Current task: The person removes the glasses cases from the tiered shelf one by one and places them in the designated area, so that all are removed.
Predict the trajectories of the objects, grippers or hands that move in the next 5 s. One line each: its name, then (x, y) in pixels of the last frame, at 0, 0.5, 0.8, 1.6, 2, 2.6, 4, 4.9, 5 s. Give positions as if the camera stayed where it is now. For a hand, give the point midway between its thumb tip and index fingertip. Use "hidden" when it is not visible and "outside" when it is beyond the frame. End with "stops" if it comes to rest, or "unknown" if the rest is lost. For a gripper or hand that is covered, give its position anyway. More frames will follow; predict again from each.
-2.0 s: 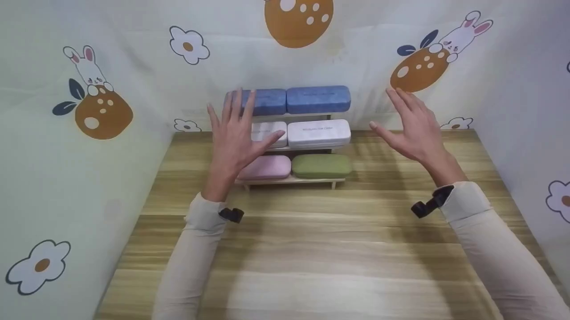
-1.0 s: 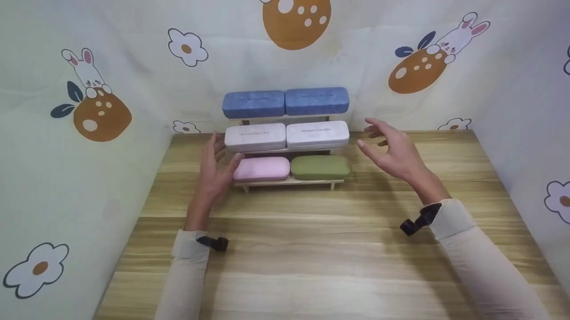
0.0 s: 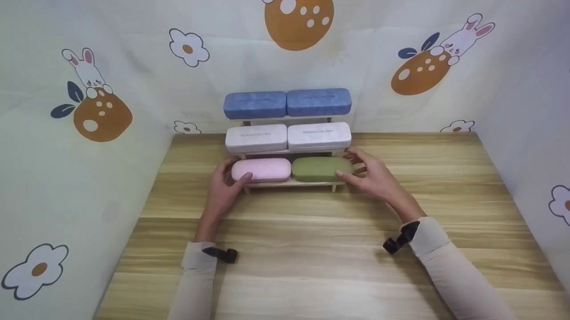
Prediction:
green glasses case: (322, 168) (322, 168) (323, 167) (325, 167) (327, 167) (338, 165) (375, 162) (371, 150) (369, 149)
right hand: (336, 164) (331, 170) (333, 170) (339, 169) (341, 168) (353, 166) (389, 164) (383, 153) (380, 151)

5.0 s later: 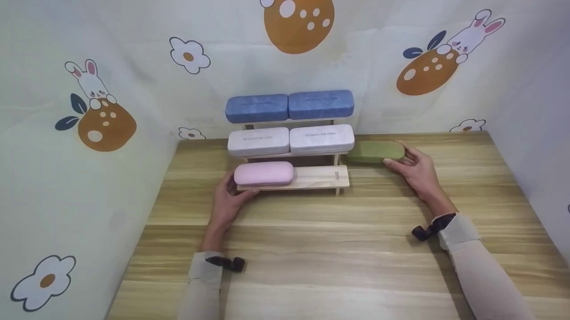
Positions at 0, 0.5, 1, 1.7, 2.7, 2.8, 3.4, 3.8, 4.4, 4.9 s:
green glasses case: (375, 151) (370, 144) (372, 141) stops
right hand: (387, 153) (381, 145) (387, 142) (385, 140) (389, 141) (388, 141) (365, 150) (348, 159) (334, 166) (315, 172)

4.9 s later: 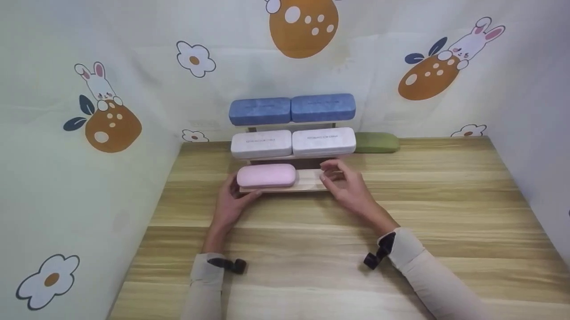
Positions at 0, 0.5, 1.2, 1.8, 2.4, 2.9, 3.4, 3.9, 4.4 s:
pink glasses case: (266, 175) (266, 175) (266, 175) (266, 175) (270, 176) (282, 175) (294, 177) (310, 176) (326, 180)
right hand: (317, 175) (301, 178) (286, 175) (278, 177) (281, 178) (292, 179) (305, 179) (323, 178) (339, 182)

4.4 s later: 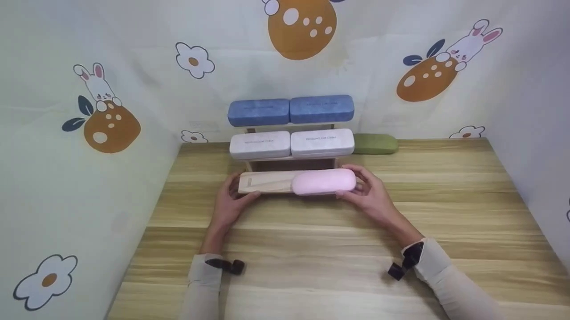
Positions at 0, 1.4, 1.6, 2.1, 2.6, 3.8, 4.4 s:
pink glasses case: (324, 181) (389, 167) (395, 163) (408, 151) (421, 143) (431, 147) (427, 144)
right hand: (337, 183) (404, 170) (410, 167) (422, 156) (435, 145) (445, 148) (441, 147)

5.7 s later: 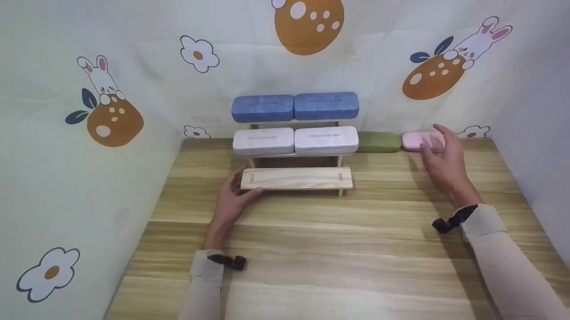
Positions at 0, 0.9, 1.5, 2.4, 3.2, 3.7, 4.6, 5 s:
white glasses case: (326, 140) (326, 140) (326, 140) (326, 140) (346, 143) (356, 145) (387, 147) (391, 151)
right hand: (425, 136) (378, 136) (351, 139) (336, 145) (362, 144) (372, 151) (404, 155) (407, 158)

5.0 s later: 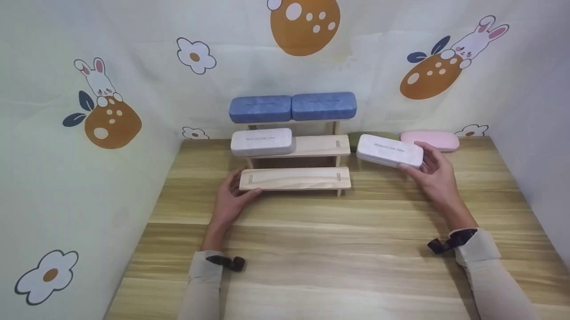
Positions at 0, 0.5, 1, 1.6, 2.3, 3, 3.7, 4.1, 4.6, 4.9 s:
white glasses case: (389, 151) (385, 159) (375, 160) stops
right hand: (405, 158) (399, 163) (388, 162) (391, 161) (391, 160) (389, 158) (355, 150) (327, 151) (299, 149) (289, 145)

